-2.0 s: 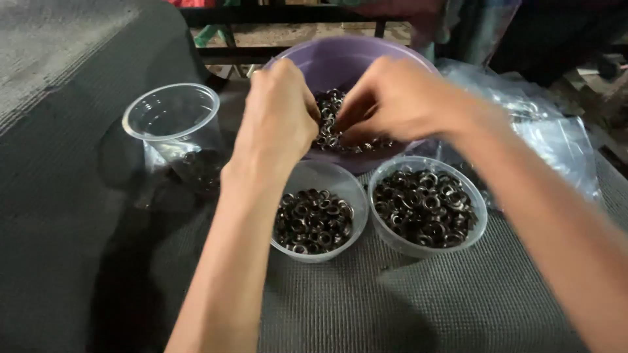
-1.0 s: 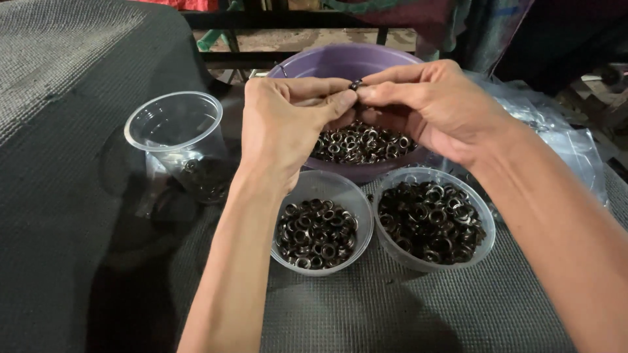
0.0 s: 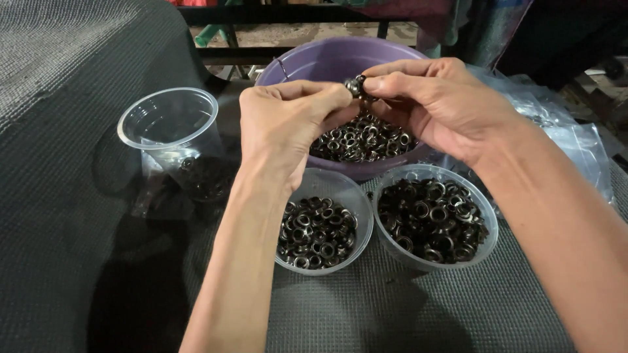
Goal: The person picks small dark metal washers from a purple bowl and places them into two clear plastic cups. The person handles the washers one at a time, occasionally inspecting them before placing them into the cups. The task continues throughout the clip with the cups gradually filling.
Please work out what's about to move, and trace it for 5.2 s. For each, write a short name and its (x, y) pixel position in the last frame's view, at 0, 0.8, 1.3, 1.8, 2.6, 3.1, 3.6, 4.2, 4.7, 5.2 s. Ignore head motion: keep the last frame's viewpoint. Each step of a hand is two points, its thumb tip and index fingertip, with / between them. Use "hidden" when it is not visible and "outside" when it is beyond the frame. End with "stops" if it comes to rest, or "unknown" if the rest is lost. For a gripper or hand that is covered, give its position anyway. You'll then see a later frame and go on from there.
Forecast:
small cluster of dark metal washers: (356, 86) (364, 82) (365, 85) (372, 79) (365, 82) (368, 77) (369, 79) (423, 165) hidden hidden
left hand: (351, 101)/(351, 92) (362, 81)/(360, 70) (357, 86)/(355, 76) (353, 99)/(348, 78) (368, 93)/(360, 77) (374, 92)/(363, 78) (349, 79)/(359, 106) (354, 90)/(363, 98) (408, 138)/(415, 136) (386, 125)/(353, 173)
right hand: (368, 88)/(362, 78) (374, 90)/(364, 76) (377, 84)/(371, 77) (378, 82)/(374, 70) (371, 84)/(373, 73) (373, 78)/(373, 69) (383, 81)/(371, 77) (437, 169)/(420, 155) (444, 150)/(457, 166) (378, 130)/(370, 121)

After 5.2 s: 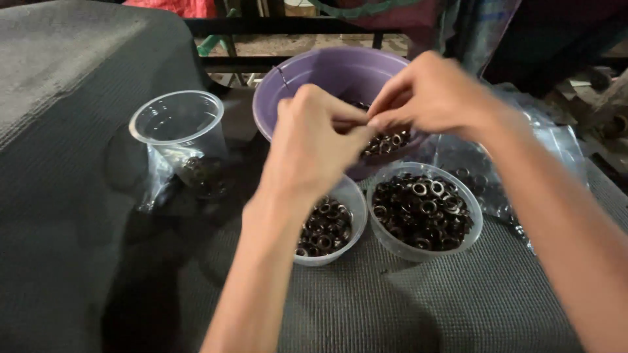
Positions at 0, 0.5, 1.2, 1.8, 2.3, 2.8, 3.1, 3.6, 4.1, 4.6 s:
dark metal washer: hidden hidden hidden (353, 75) (356, 80) (353, 98) (341, 97) hidden hidden hidden
left hand: (381, 122)/(351, 164) (312, 137)/(317, 119) (371, 88)/(359, 86) (357, 81)/(353, 75) (328, 78)/(325, 67) (219, 83)/(195, 76) (345, 102)/(339, 91) (310, 140)/(312, 137) (301, 114)/(303, 111) (291, 115)/(307, 112)
right hand: (374, 130)/(366, 122) (341, 148)/(341, 140) (360, 84)/(361, 78) (363, 78)/(359, 70) (359, 83)/(355, 75) (355, 99)/(351, 91) (345, 101)/(343, 93) (355, 110)/(352, 101) (337, 128)/(328, 122) (317, 154)/(311, 148)

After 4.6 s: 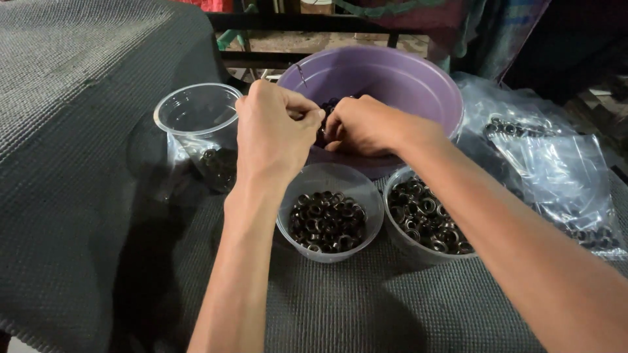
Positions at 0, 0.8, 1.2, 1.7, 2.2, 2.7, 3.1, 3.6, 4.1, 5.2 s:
nested dark metal washers: hidden (361, 91) (360, 85) (350, 85) (347, 88) hidden hidden hidden (353, 84) (353, 104)
left hand: (309, 114)/(325, 111) (370, 96)/(360, 83) (358, 86)/(355, 74) (350, 85)/(351, 80) (348, 88)/(352, 85) (336, 95)/(334, 98) (316, 91)/(320, 88) (330, 93)/(335, 93) (348, 91)/(355, 81) (339, 114)/(331, 109)
right hand: (331, 153)/(325, 147) (360, 105)/(349, 99) (360, 102)/(352, 89) (372, 106)/(363, 92) (352, 106)/(345, 101) (276, 59)/(277, 63) (304, 64)/(303, 62) (332, 100)/(324, 86) (357, 88)/(348, 72) (338, 124)/(334, 113)

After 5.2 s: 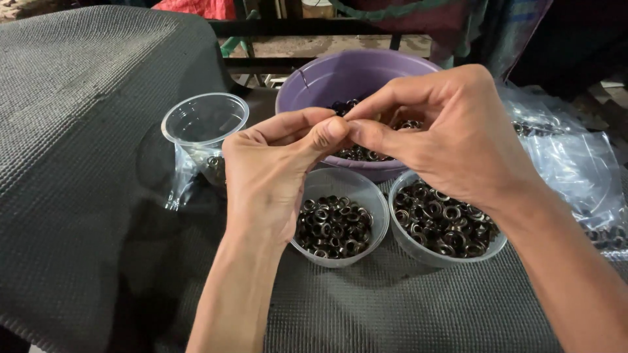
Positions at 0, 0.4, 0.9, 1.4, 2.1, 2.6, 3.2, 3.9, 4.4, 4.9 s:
nested dark metal washers: (356, 111) (356, 119) (348, 147) (350, 170) hidden hidden hidden hidden hidden hidden
small cluster of dark metal washers: hidden hidden hidden hidden hidden (350, 119) (367, 94) (367, 96) (360, 99) (370, 97)
left hand: (343, 123)/(335, 116) (332, 129)/(333, 124) (359, 155)/(351, 139) (342, 197)/(338, 197) (336, 149)/(329, 151) (326, 123)/(337, 134) (364, 93)/(354, 86) (363, 90)/(359, 85) (356, 97)/(355, 82) (355, 98)/(361, 90)
right hand: (342, 133)/(338, 122) (359, 124)/(353, 136) (356, 157)/(342, 160) (361, 180)/(354, 173) (340, 149)/(340, 152) (350, 117)/(349, 113) (378, 86)/(370, 85) (371, 97)/(365, 90) (374, 100)/(369, 89) (384, 97)/(381, 82)

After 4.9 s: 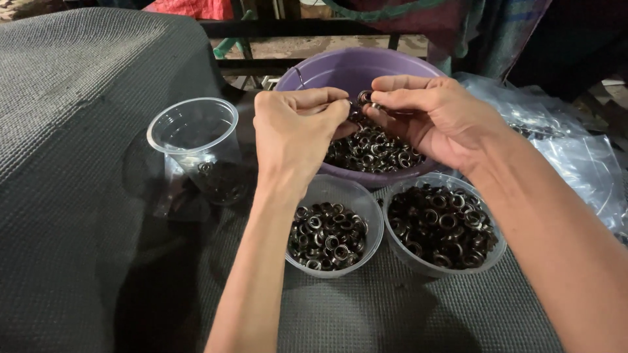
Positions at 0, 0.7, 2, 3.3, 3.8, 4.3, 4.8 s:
small cluster of dark metal washers: (362, 103) (361, 105) (364, 91) (334, 98) hidden hidden hidden
left hand: (346, 104)/(352, 95) (354, 113)/(351, 96) (368, 97)/(366, 90) (328, 100)/(339, 105) (307, 218)/(322, 232) (305, 155)/(314, 163) (345, 115)/(358, 103)
right hand: (377, 102)/(374, 86) (376, 105)/(371, 87) (368, 101)/(374, 85) (369, 98)/(380, 98) (347, 151)/(341, 143) (327, 160)/(324, 155) (371, 106)/(370, 100)

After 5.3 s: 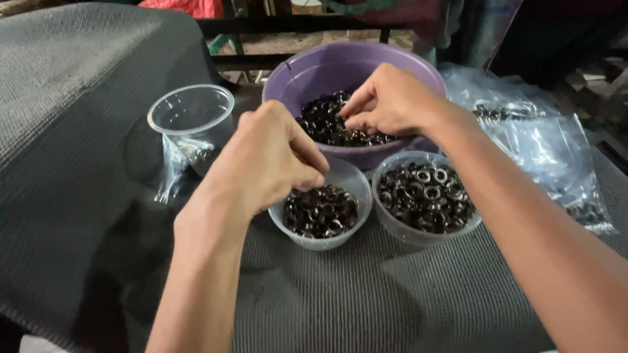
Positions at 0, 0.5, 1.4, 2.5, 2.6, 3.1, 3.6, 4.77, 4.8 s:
left hand: (322, 184)/(329, 173) (318, 218)/(325, 222) (276, 200)/(302, 199) (209, 103)/(212, 113) (196, 108)/(214, 133) (267, 113)/(264, 107) (298, 160)/(303, 166) (315, 179)/(321, 155) (315, 179)/(320, 154)
right hand: (346, 126)/(339, 119) (349, 121)/(349, 122) (336, 216)/(331, 209) (324, 163)/(337, 161) (322, 177)/(331, 170) (309, 215)/(303, 223) (327, 200)/(312, 192) (320, 173)/(316, 182) (321, 176)/(317, 184)

